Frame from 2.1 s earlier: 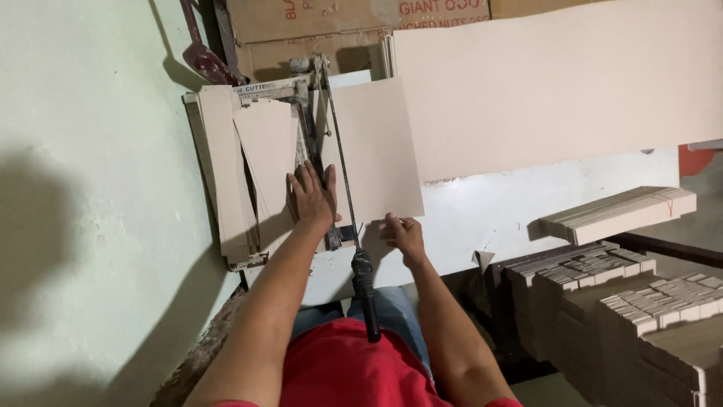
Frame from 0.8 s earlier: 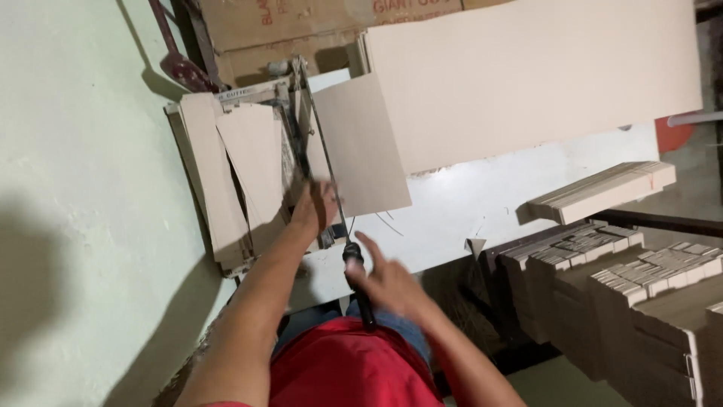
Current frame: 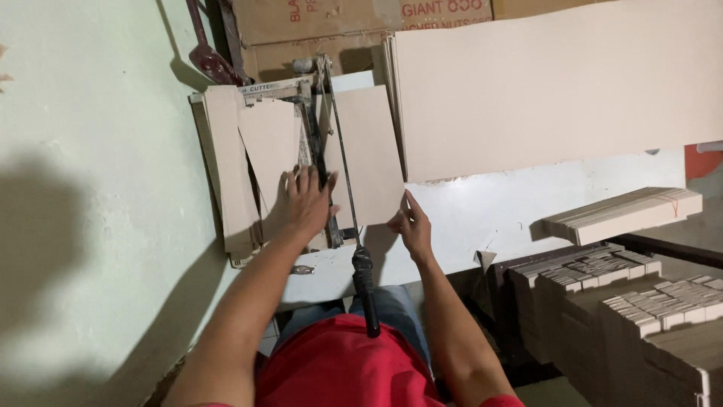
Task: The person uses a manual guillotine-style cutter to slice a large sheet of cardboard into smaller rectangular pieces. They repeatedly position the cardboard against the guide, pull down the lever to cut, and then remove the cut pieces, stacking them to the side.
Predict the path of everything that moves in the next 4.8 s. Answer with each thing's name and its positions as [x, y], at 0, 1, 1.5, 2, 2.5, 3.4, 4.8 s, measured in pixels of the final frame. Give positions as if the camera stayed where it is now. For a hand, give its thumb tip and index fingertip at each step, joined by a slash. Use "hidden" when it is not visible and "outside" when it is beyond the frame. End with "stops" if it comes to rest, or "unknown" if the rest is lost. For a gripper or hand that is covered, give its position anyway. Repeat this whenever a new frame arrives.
cardboard strip: hidden [326, 138] [332, 140] [301, 171] hidden hidden hidden
left hand: [344, 205]/[332, 179] [339, 215]/[330, 165] [341, 214]/[337, 167] [323, 247]/[320, 249] [320, 219]/[323, 211] [336, 213]/[327, 171] [341, 241]/[337, 242]
right hand: [402, 213]/[409, 193] [360, 281]/[371, 246] [356, 289]/[371, 247] [391, 204]/[406, 190] [403, 213]/[402, 205] [376, 217]/[383, 197] [369, 214]/[387, 197]

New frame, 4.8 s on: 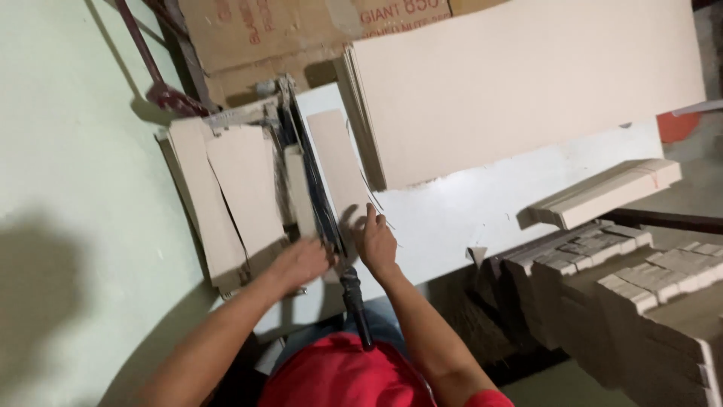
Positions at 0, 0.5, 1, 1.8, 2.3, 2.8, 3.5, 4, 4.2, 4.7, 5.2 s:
cardboard sheet: [341, 170] [348, 178] [327, 188] [321, 172] [332, 172] [335, 168] [327, 186] [312, 179] [314, 177] [319, 185] [317, 184]
cardboard strip: [300, 198] [252, 200] hidden hidden hidden hidden hidden hidden hidden hidden hidden
cardboard strip: hidden hidden hidden hidden [305, 175] [290, 188] [248, 208] hidden hidden hidden hidden
left hand: [327, 256]/[325, 257] [291, 245]/[291, 242] [303, 224]/[303, 207] [323, 228]/[307, 185] [322, 229]/[306, 181] [329, 248]/[322, 251] [283, 243]/[282, 242] [304, 229]/[303, 202] [319, 224]/[306, 179] [323, 227]/[304, 182] [326, 225]/[316, 191]
right hand: [351, 226]/[368, 206] [366, 219]/[367, 213] [353, 226]/[357, 215] [337, 267]/[352, 231] [348, 283]/[353, 251] [350, 215]/[361, 213] [347, 223]/[345, 218] [331, 213]/[328, 203] [332, 212]/[326, 200] [336, 302]/[352, 255] [332, 310]/[359, 258]

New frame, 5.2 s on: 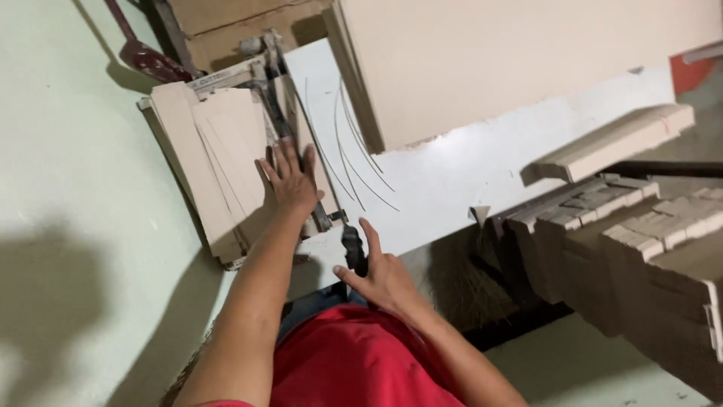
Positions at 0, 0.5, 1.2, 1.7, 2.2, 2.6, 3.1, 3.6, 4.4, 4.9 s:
cardboard sheet: [313, 153] [268, 158] hidden hidden hidden hidden hidden hidden hidden hidden
stack of cardboard strips: [220, 167] [220, 167] [220, 167] [220, 167] [220, 167] [220, 167] [220, 167] [220, 167] [241, 175] [236, 179]
thin cardboard trimmings: [354, 153] [354, 153] [353, 152] [389, 189] [445, 274] [508, 310] hidden hidden hidden hidden
left hand: [325, 195]/[312, 160] [319, 218]/[315, 222] [311, 262]/[309, 249] [314, 281]/[314, 266] [305, 301]/[301, 285] [315, 336]/[307, 326] [326, 327]/[316, 316] [253, 277]/[234, 264] [223, 200]/[196, 194] [223, 199]/[197, 193]
right hand: [335, 275]/[360, 223] [358, 243]/[360, 221] [369, 184]/[373, 176] [406, 222]/[408, 223] [461, 311]/[466, 299] [522, 342]/[524, 325] [475, 262]/[476, 245] [362, 280]/[366, 247] [247, 175]/[277, 163] [213, 178]/[254, 177]

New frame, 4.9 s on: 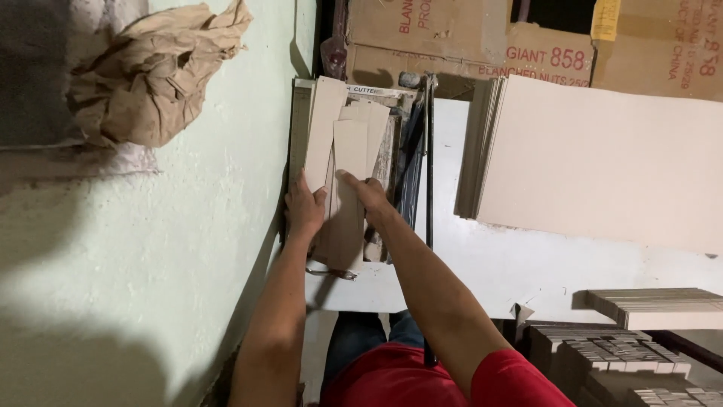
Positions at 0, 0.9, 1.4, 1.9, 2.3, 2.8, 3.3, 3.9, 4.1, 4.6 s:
stack of cardboard strips: [339, 175] [337, 176] [340, 177] [365, 180] [332, 168] [324, 165] [324, 160] [325, 164] [325, 166] [328, 170]
cardboard strip: hidden hidden hidden hidden hidden [356, 168] [358, 164] [364, 166] [381, 162] hidden
left hand: [323, 188]/[301, 171] [322, 188]/[300, 170] [322, 187]/[299, 171] [317, 183]/[302, 171] [314, 160]/[298, 169] [322, 165]/[296, 170] [323, 164]/[297, 170] [324, 166]/[297, 171] [327, 168]/[297, 170] [320, 166]/[301, 174]
right hand: [340, 171]/[359, 182] [334, 174]/[367, 182] [331, 177]/[361, 183] [364, 172]/[380, 176] [327, 158]/[346, 157] [345, 175]/[365, 173] [352, 182]/[373, 165] [359, 178]/[369, 174] [387, 163]/[395, 155] [339, 171]/[352, 170]

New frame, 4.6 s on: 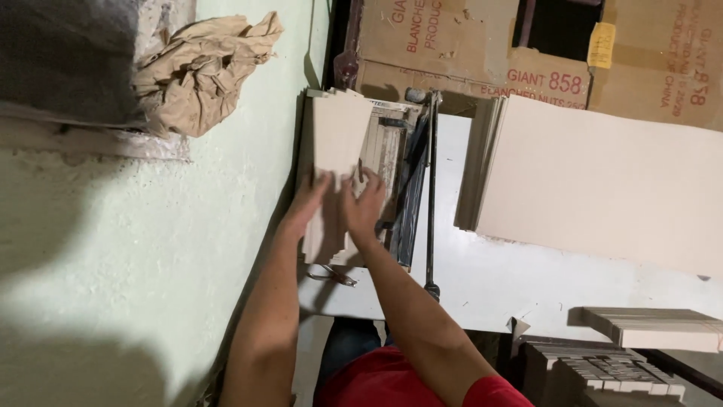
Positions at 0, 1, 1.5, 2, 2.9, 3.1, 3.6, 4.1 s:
stack of cardboard strips: [334, 172] [333, 195] [336, 242] [342, 260] [558, 322] [601, 332] [502, 277] [510, 279]
left hand: [328, 166]/[308, 174] [326, 194]/[317, 202] [333, 239]/[329, 242] [337, 264]/[336, 263] [524, 392]/[521, 321] [596, 388]/[595, 309] [500, 299]/[521, 264] [500, 300]/[522, 263]
right hand: [345, 173]/[357, 173] [331, 187]/[351, 195] [330, 237]/[355, 240] [328, 269]/[360, 258] outside/[594, 351] [542, 369]/[559, 326] [525, 357]/[532, 328] [503, 299]/[523, 272]

